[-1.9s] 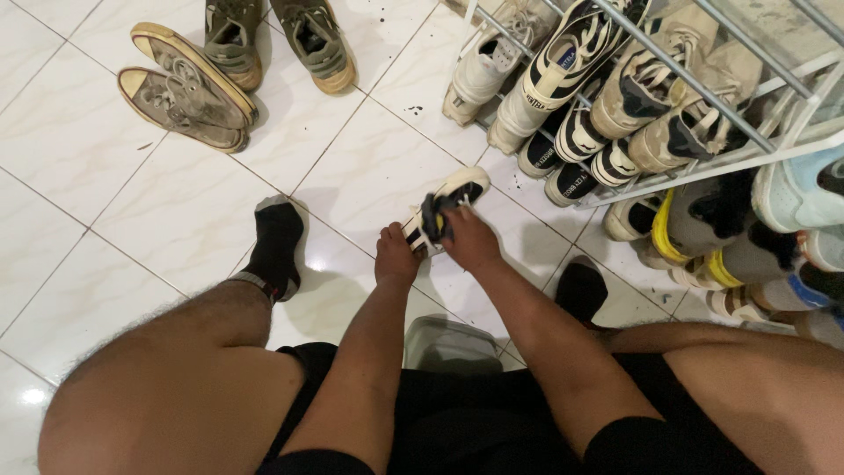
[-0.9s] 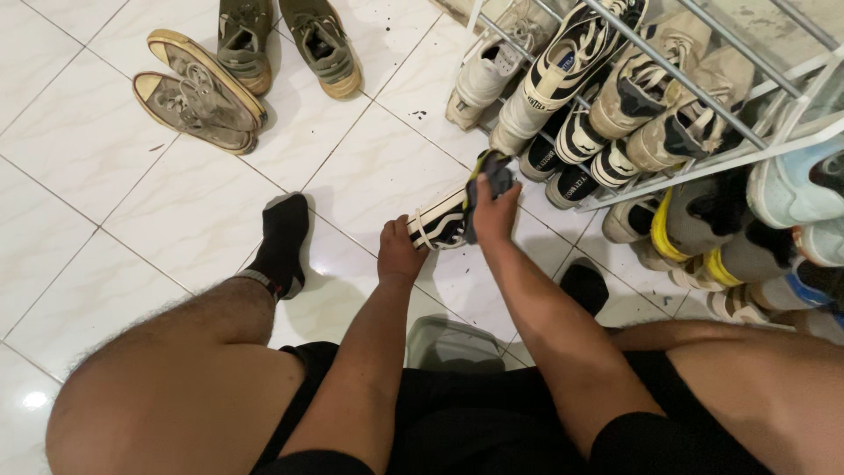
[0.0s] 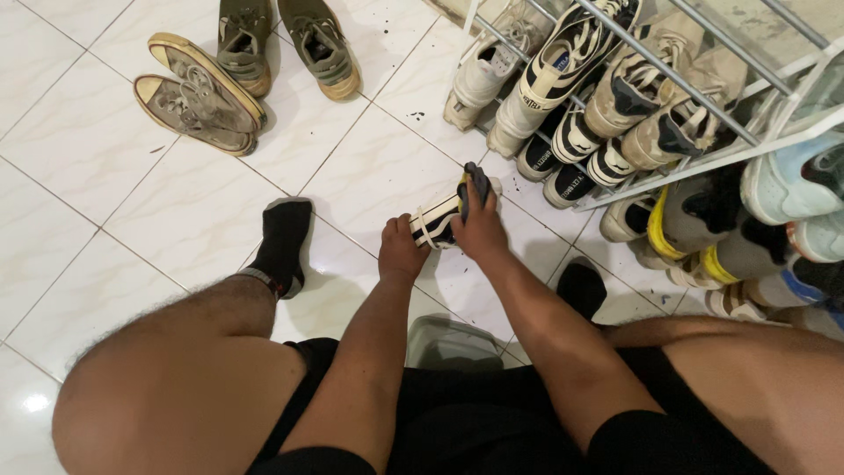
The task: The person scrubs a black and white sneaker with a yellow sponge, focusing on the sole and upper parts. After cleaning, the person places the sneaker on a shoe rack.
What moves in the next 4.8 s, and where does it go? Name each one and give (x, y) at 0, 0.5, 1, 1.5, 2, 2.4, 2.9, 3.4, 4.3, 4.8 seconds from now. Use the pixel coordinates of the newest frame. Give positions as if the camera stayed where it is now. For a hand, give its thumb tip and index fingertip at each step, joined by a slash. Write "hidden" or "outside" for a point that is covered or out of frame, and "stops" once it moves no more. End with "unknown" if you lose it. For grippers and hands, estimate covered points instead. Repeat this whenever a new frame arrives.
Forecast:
yellow and gray sponge: (472, 187) (491, 174) (473, 192) (439, 207) (429, 202) (495, 187) (457, 193) (441, 203) (489, 171) (478, 195)
left hand: (428, 246)/(409, 216) (439, 242)/(416, 209) (437, 242)/(417, 208) (435, 239)/(399, 200) (432, 227)/(402, 197) (439, 235)/(413, 202) (430, 239)/(406, 206) (429, 234)/(402, 209) (423, 234)/(399, 221) (417, 230)/(388, 217)
right hand: (456, 220)/(471, 177) (480, 184)/(501, 167) (451, 216)/(478, 185) (442, 236)/(433, 214) (437, 229)/(427, 208) (486, 216)/(484, 183) (456, 222)/(450, 197) (449, 236)/(437, 210) (473, 192)/(500, 163) (469, 225)/(480, 199)

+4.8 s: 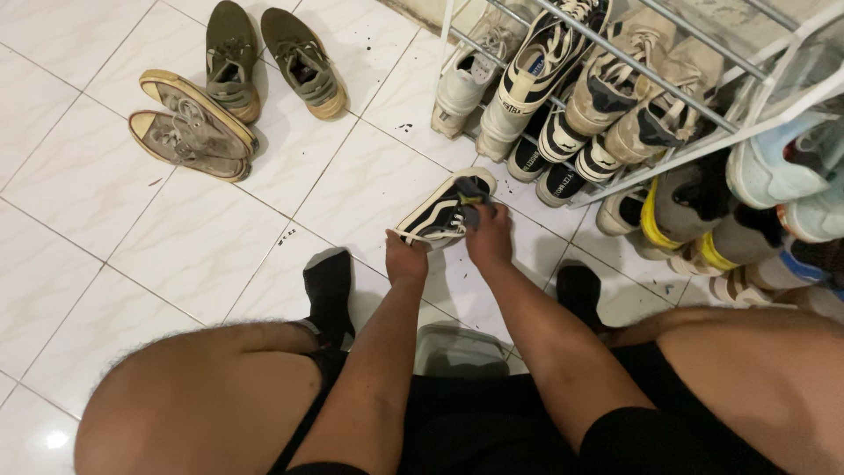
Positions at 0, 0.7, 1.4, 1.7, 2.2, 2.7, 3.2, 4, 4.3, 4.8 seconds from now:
black and white sneaker: (444, 211) (441, 216) (451, 146) (468, 80) (499, 1) outside outside outside outside outside
yellow and gray sponge: (472, 201) (496, 222) stops
left hand: (416, 239)/(386, 229) (407, 242)/(393, 234) (408, 189)/(381, 184) (431, 193)/(393, 146) (445, 165)/(433, 112) (443, 153)/(429, 107) (439, 133)/(429, 96) (441, 132)/(428, 108) (451, 115)/(439, 91) (462, 110)/(442, 79)
right hand: (466, 230)/(475, 204) (454, 236)/(442, 210) (471, 166)/(449, 153) (468, 147)/(452, 138) (505, 111)/(481, 91) (498, 97)/(480, 73) (487, 127)/(462, 78) (502, 135)/(496, 115) (505, 133)/(489, 105) (499, 137)/(487, 93)

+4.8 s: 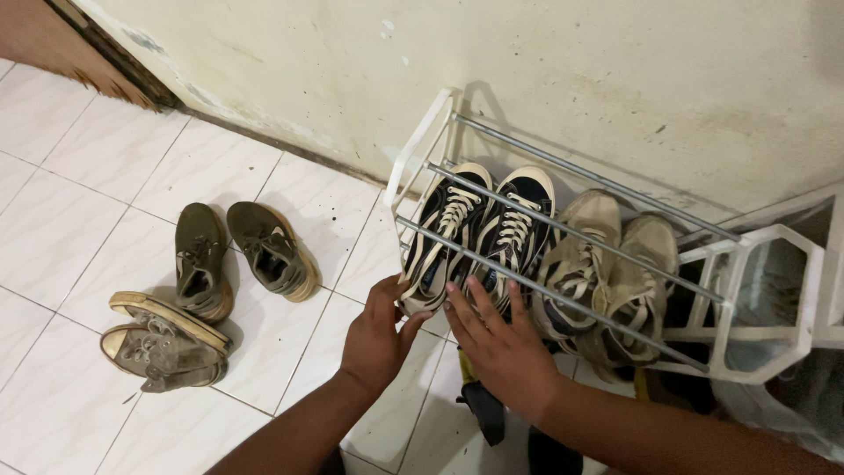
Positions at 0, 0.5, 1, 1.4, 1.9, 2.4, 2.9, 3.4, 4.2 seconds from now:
black and white sneaker: (444, 237) (444, 218) (446, 235) (420, 207) stops
olive green sneaker: (272, 249) (272, 249) (272, 249) (272, 249) (272, 249) (272, 249) (272, 249) (272, 249) (253, 233)
left hand: (427, 316)/(402, 283) (411, 291)/(397, 267) (435, 307)/(415, 281) (425, 309)/(404, 268) (367, 289)/(346, 249) (303, 330)/(289, 291) (308, 354)/(289, 323) (289, 342)/(260, 307) (276, 349)/(274, 314)
right hand: (470, 348)/(450, 303) (475, 354)/(453, 308) (475, 358)/(450, 311) (468, 344)/(444, 304) (428, 304)/(400, 252) (424, 304)/(392, 252) (403, 316)/(379, 268) (344, 295)/(317, 258) (338, 294)/(312, 269)

